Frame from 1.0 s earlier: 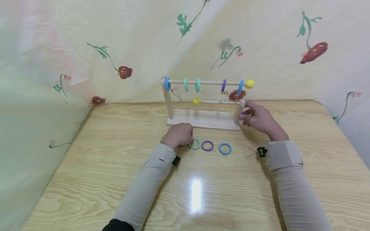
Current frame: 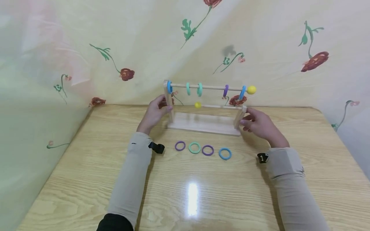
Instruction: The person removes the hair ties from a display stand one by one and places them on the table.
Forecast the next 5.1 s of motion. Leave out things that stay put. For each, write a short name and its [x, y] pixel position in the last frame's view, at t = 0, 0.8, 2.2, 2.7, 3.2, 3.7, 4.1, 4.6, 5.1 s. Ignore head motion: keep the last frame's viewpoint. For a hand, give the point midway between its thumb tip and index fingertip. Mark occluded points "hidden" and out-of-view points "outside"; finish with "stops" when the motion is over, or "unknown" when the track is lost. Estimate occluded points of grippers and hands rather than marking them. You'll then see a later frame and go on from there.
blue hair tie: [243, 92] [243, 92] [241, 91] [259, 87] [263, 91] [268, 102] [262, 124] [252, 142] [239, 155]
right hand: [245, 116] [254, 102] [244, 98] [260, 93] [265, 96] [271, 109] [268, 133] [259, 151] [249, 160]

